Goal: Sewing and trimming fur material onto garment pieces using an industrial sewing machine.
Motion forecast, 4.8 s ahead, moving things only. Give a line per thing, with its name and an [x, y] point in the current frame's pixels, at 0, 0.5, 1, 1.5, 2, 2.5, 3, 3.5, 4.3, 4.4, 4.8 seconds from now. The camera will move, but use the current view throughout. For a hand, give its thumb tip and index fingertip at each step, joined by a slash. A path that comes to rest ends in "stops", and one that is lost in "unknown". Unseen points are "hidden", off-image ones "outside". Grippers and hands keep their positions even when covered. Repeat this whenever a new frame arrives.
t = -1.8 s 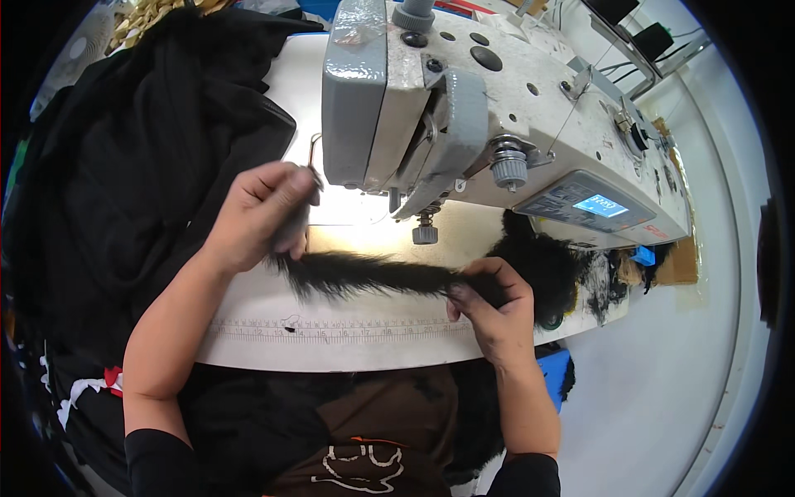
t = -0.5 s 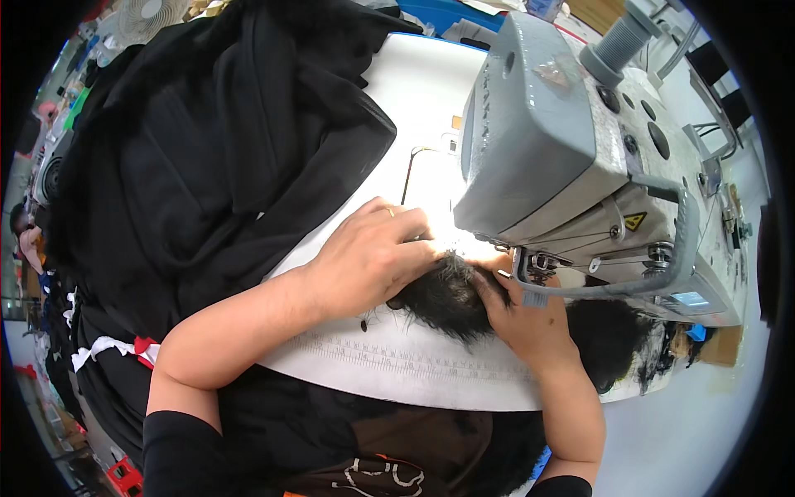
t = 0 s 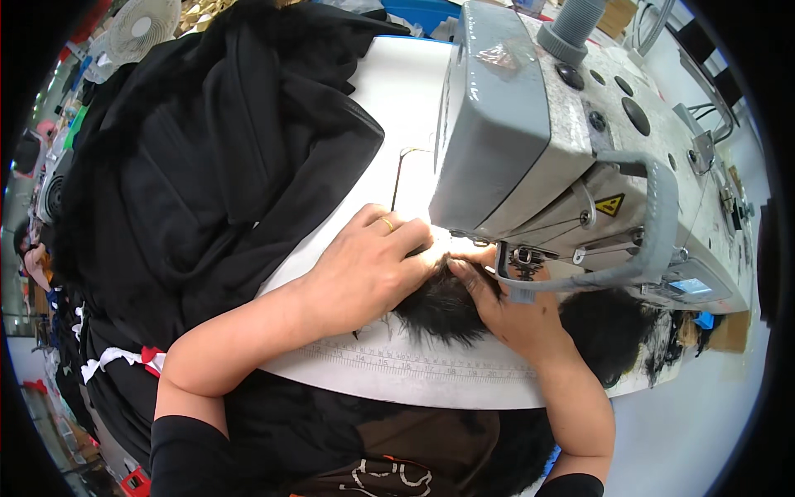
black fur strip: [442, 308] [442, 308] [447, 313] [449, 309] [456, 295] [455, 290] [454, 285] [458, 283] [439, 306] stops
left hand: [421, 276]/[421, 266] [422, 272]/[419, 261] [426, 268]/[425, 256] [425, 260]/[425, 246] [431, 245]/[430, 230] [429, 234]/[432, 222] [431, 231]/[428, 216] [430, 229]/[431, 213] [430, 266]/[423, 242] [430, 280]/[422, 257] [431, 282]/[417, 262]
right hand: [466, 273]/[468, 264] [461, 272]/[462, 259] [458, 275]/[459, 263] [466, 261]/[463, 252] [478, 253]/[479, 242] [483, 257]/[485, 241] [506, 255]/[477, 229] [505, 255]/[479, 225] [466, 273]/[474, 255] [467, 283]/[477, 269] [487, 282]/[488, 272]

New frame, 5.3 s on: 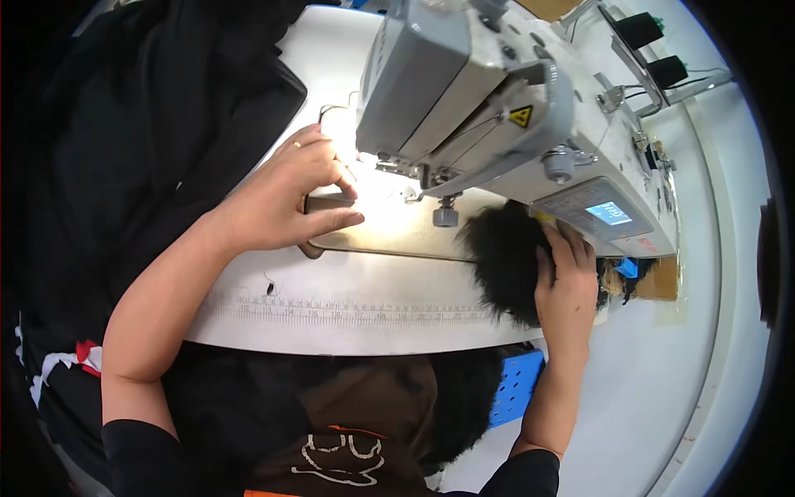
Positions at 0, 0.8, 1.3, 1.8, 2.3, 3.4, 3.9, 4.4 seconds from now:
black fur strip: hidden hidden [357, 224] [306, 258] [353, 306] [348, 295] [353, 262] [364, 260]
left hand: [356, 219]/[342, 198] [357, 214]/[345, 197] [355, 235]/[352, 217] [332, 214]/[359, 193] [326, 228]/[341, 216] [346, 223]/[361, 213] [347, 213]/[347, 204] [345, 220]/[346, 211]
right hand: [540, 245]/[540, 230] [446, 201]/[454, 190] [370, 286]/[354, 279] [336, 352]/[325, 337] [421, 409]/[399, 330] [394, 240]/[399, 236] [391, 231]/[383, 210] [410, 229]/[396, 212]

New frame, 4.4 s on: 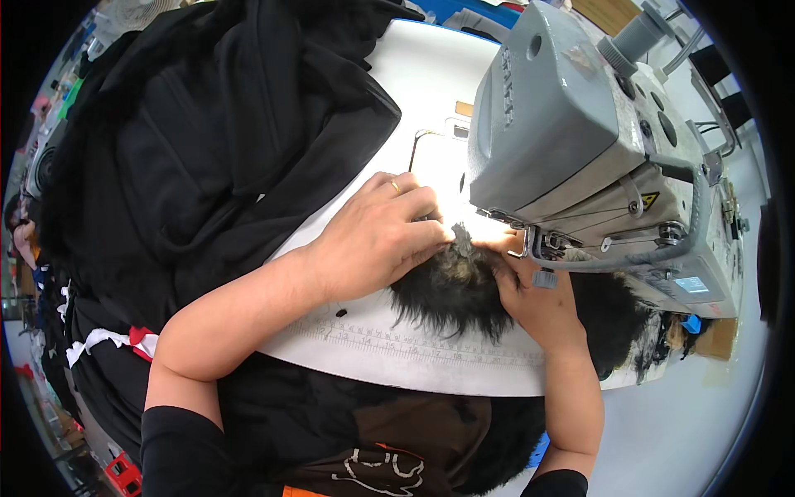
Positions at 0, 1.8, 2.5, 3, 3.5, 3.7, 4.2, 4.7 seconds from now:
black fur strip: [451, 298] [447, 310] [445, 310] [458, 295] [455, 289] [459, 292] [454, 284] [458, 276]
left hand: [432, 250]/[435, 241] [436, 253]/[437, 247] [438, 248]/[436, 235] [441, 230]/[436, 218] [436, 220]/[440, 206] [439, 223]/[447, 211] [443, 219]/[439, 207] [441, 213]/[429, 204]
right hand: [494, 264]/[482, 245] [470, 262]/[476, 251] [470, 259]/[471, 246] [481, 249]/[479, 237] [499, 248]/[474, 221] [508, 254]/[478, 224] [510, 245]/[477, 216] [516, 246]/[502, 227]

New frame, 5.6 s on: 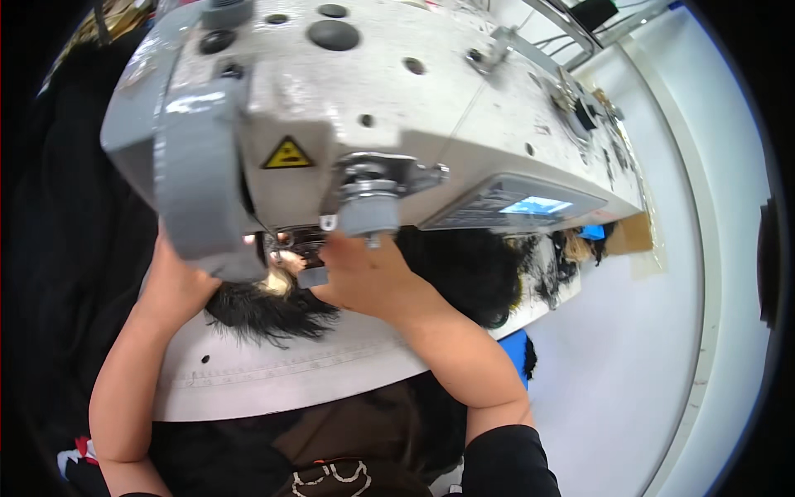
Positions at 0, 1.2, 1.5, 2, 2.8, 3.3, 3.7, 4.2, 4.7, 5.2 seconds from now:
black fur strip: [271, 311] [296, 355] [300, 330] [281, 315] [301, 316] [295, 326] [292, 327] stops
black garment: [68, 211] [68, 211] [68, 211] [38, 249] [48, 299] [47, 277] [42, 290] [51, 280] [52, 270] [56, 259]
left hand: [233, 250]/[231, 228] [271, 305]/[265, 288] [279, 293]/[275, 273] [149, 303]/[132, 283] [154, 370]/[148, 336] [154, 391]/[144, 397] [237, 435]/[222, 435] [228, 425]/[209, 415] [175, 420]/[195, 436] [139, 386]/[162, 398]
right hand: [292, 267]/[298, 238] [303, 292]/[293, 265] [295, 277]/[302, 261] [306, 280]/[312, 277] [334, 287]/[329, 276] [320, 298]/[324, 297] [323, 297]/[323, 297] [322, 297]/[327, 302] [324, 298]/[325, 295] [318, 298]/[320, 298]

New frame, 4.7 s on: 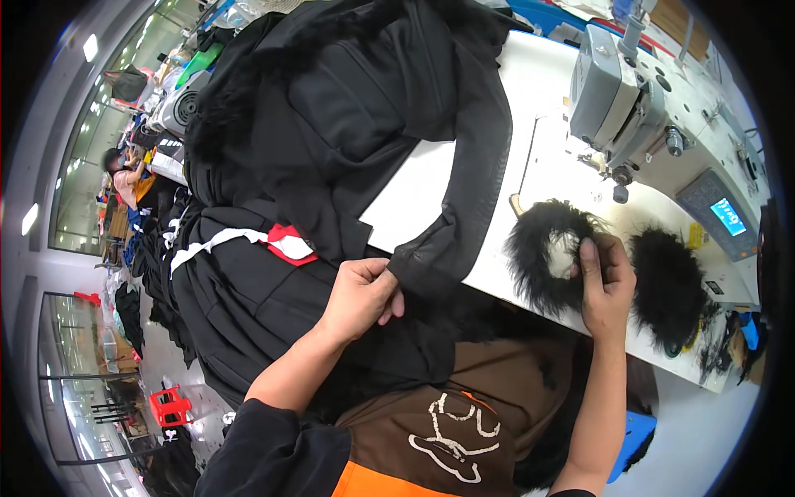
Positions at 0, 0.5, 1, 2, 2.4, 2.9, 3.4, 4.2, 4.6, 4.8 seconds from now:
black fur strip: [548, 255] [545, 254] [551, 257] [508, 226] [508, 220] [475, 230] [495, 225] [480, 241] [483, 244] [488, 248]
left hand: [399, 268]/[405, 290] [401, 221]/[409, 243] [458, 213]/[458, 203] [479, 250]/[498, 224] [501, 240]/[513, 226] [475, 185]/[485, 176] [466, 247]/[495, 226] [461, 251]/[464, 234] [461, 250]/[473, 232] [464, 255]/[474, 238]
right hand: [584, 243]/[581, 246] [581, 240]/[578, 245] [582, 243]/[579, 243] [503, 261]/[510, 260] [496, 278]/[502, 264] [490, 279]/[495, 265] [487, 268]/[489, 254] [504, 267]/[507, 245] stops

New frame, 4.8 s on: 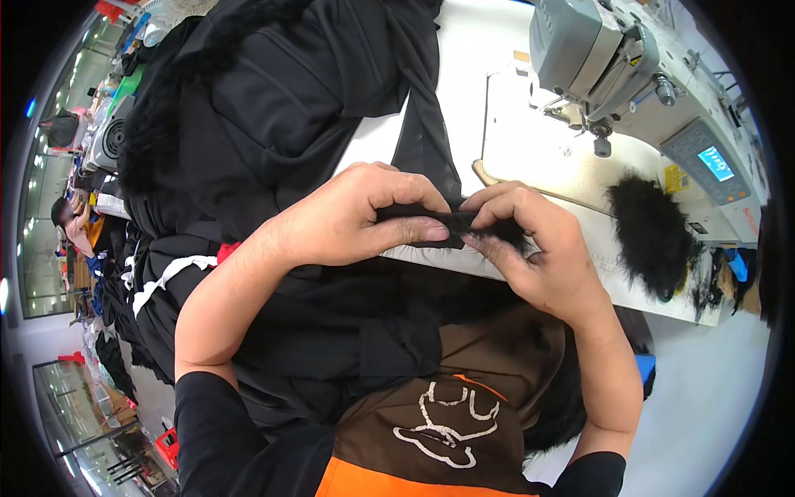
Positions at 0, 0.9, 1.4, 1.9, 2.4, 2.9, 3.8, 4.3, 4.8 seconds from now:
black fur strip: [460, 226] [435, 30] [466, 152] [509, 158] [493, 125] [493, 102] [503, 112] stops
black garment: [308, 91] [317, 177] [321, 76] [335, 56] [332, 56] [333, 55] [335, 64] [332, 68] [329, 72]
left hand: [434, 240]/[442, 218] [381, 94]/[396, 77] [454, 205]/[461, 192] [506, 159]/[510, 153] [487, 183]/[496, 164] [497, 163]/[501, 153] [491, 169]/[498, 155] [489, 167]/[488, 155] [492, 166]/[491, 155]
right hand: [484, 242]/[488, 224] [463, 109]/[459, 90] [507, 202]/[496, 189] [541, 181]/[530, 159] [539, 188]/[527, 164] [553, 179]/[546, 169] [561, 194]/[534, 162] [569, 188]/[563, 172] [564, 187]/[565, 178]

